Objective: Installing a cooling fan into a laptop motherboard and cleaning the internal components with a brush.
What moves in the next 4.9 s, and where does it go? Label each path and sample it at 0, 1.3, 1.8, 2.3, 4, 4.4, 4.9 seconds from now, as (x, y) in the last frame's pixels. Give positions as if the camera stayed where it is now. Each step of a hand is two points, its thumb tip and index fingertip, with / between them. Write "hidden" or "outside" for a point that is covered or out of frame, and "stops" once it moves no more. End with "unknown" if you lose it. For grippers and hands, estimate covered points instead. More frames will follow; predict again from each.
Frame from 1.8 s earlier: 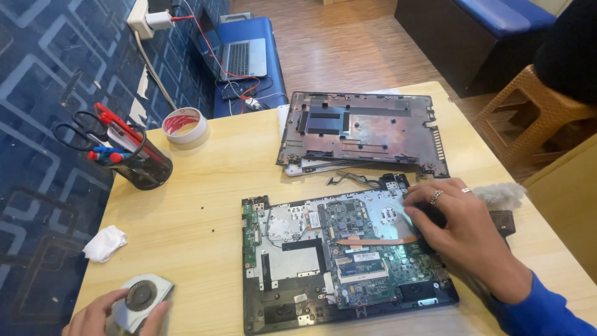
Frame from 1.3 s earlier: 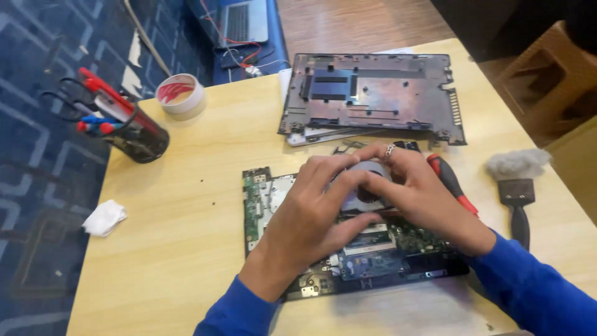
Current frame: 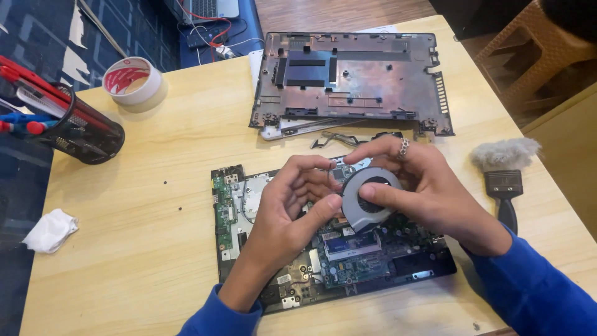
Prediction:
silver laptop cooling fan: (371, 198) (380, 181) (384, 183) stops
red and black screwdriver: hidden hidden hidden hidden (460, 142) (427, 143) (429, 158)
tiny black screw: (180, 208) (180, 208) (180, 208) (180, 208) (180, 208) (238, 212) (329, 217)
left hand: (339, 201)/(334, 170) (330, 210)/(355, 200) (349, 214)/(361, 196) (344, 216)/(363, 200) (171, 218)/(176, 206) (172, 205)/(180, 208) (328, 207)/(334, 209)
right hand: (362, 191)/(350, 163) (385, 167)/(367, 160) (375, 207)/(362, 168) (393, 194)/(370, 181) (457, 130)/(454, 114) (442, 134)/(435, 119) (439, 159)/(440, 135)

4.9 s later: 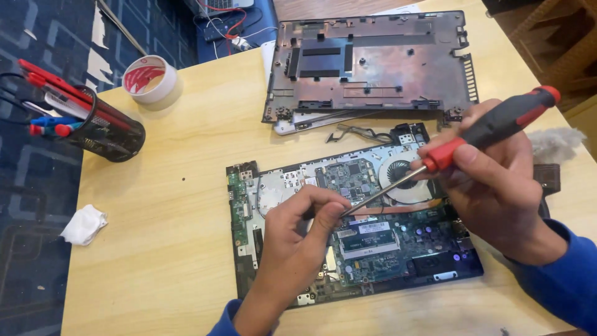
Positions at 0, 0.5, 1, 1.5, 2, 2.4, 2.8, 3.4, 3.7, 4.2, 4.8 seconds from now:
red and black screwdriver: (448, 155) (458, 160) (448, 195) (503, 138) (508, 153) (500, 160) (494, 163) (480, 165) (459, 144) (429, 157) (440, 157)
tiny black screw: (342, 214) (333, 203) (322, 191) (370, 199) (406, 203) (399, 197) (396, 198) (394, 200) hidden hidden hidden
left hand: (339, 205)/(346, 206) (329, 198)/(336, 210) (315, 189)/(326, 197) (315, 180)/(335, 177) (403, 184)/(402, 163) (398, 186)/(398, 156) (398, 187)/(399, 157) (395, 190)/(398, 157) (392, 188)/(406, 163) (410, 195)/(413, 193) (412, 195)/(419, 198)
right hand: (461, 154)/(463, 127) (472, 162)/(482, 135) (450, 206)/(481, 178) (516, 133)/(534, 97) (495, 147)/(531, 111) (482, 152)/(527, 116) (481, 155)/(525, 122) (458, 167)/(476, 146) (415, 147)/(438, 157) (426, 184)/(403, 140) (438, 178)/(421, 148)

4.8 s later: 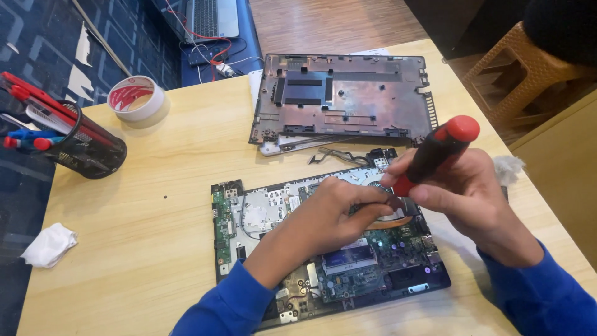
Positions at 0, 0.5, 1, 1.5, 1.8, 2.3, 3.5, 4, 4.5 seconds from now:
red and black screwdriver: (412, 175) (400, 170) (414, 183) (418, 181) (422, 183) (441, 179) (432, 182) (437, 186) (436, 187)
left hand: (390, 210)/(396, 213) (387, 211)/(376, 211) (388, 210)/(390, 214) (392, 210)/(389, 220) (388, 208)/(388, 222) (370, 216)/(366, 202) (356, 222)/(365, 218) (364, 235)/(369, 230) (359, 234)/(369, 229)
right hand: (412, 194)/(396, 168) (412, 193)/(391, 156) (406, 206)/(393, 163) (398, 206)/(394, 182) (402, 203)/(391, 173) (393, 182)/(419, 178) (416, 162)/(415, 126) (426, 176)/(426, 144) (433, 186)/(428, 151)

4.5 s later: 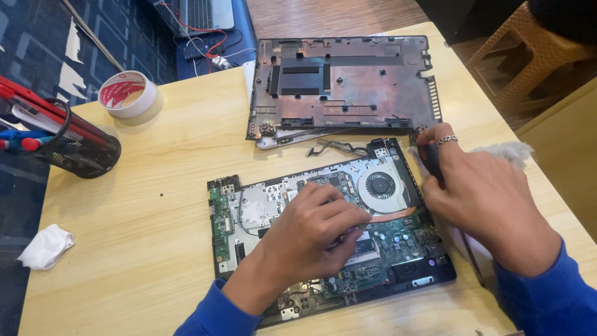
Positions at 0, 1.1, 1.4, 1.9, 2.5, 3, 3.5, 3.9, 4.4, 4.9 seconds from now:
left hand: (358, 229)/(368, 223) (375, 220)/(387, 217) (378, 220)/(387, 221) (377, 212)/(385, 215) (361, 207)/(373, 213) (385, 223)/(380, 219) (378, 206)/(382, 212) (375, 204)/(382, 205) (376, 193)/(377, 202) (373, 185)/(374, 196)
right hand: (435, 176)/(429, 141) (422, 170)/(422, 152) (420, 169)/(421, 152) (420, 172)/(421, 151) (419, 172)/(418, 153) (418, 172)/(415, 153) (418, 171)/(414, 146) (417, 171)/(408, 138) (396, 185)/(409, 172) (380, 190)/(390, 190)

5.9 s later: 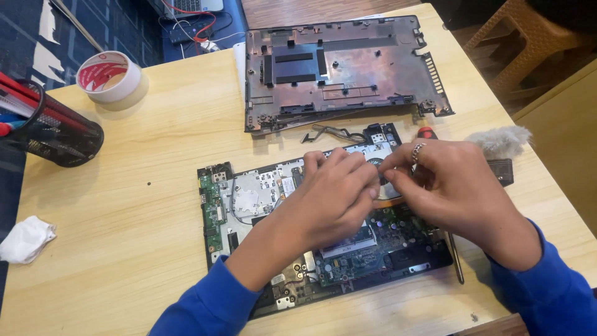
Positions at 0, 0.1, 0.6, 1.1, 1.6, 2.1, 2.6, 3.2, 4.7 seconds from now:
left hand: (372, 187)/(366, 197) (367, 185)/(364, 195) (368, 193)/(366, 197) (374, 200)/(376, 205) (360, 202)/(378, 205) (369, 198)/(382, 208) (352, 205)/(381, 203) (364, 218)/(378, 214) (347, 170)/(348, 178)
right hand: (390, 172)/(384, 173) (393, 172)/(386, 173) (387, 180)/(388, 182) (388, 172)/(393, 171) (389, 171)/(392, 169) (388, 171)/(389, 166) (388, 171)/(391, 168) (387, 171)/(389, 166) (417, 148)/(422, 155)

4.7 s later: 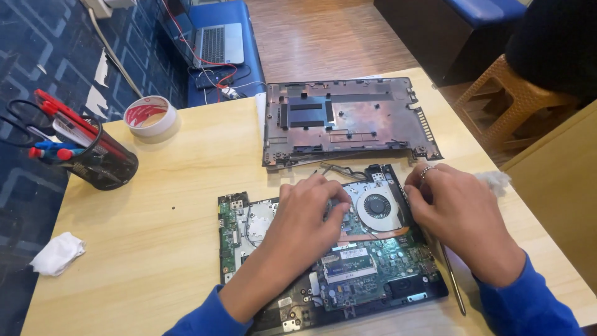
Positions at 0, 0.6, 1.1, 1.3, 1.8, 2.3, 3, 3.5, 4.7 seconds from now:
red and black screwdriver: (445, 252) (445, 252) (445, 252) (426, 227) (429, 217) (394, 182) (441, 162) (465, 166) (444, 194)
tiny black screw: (173, 207) hidden hidden hidden hidden hidden hidden hidden (335, 193)
left hand: (347, 203)/(348, 211) (177, 174)/(180, 174) (171, 207)/(170, 205) (174, 205)/(174, 211) (181, 189)/(183, 202) (199, 188)/(201, 199) (243, 206)/(240, 225) (343, 186)/(349, 199) (328, 188)/(334, 203)
right hand: (409, 188)/(414, 194) (412, 190)/(412, 183) (412, 198)/(412, 186) (413, 198)/(417, 189) (430, 181)/(445, 142) (443, 164)/(454, 157) (512, 138)/(476, 149) (472, 162)/(465, 163) (468, 192)/(482, 187)

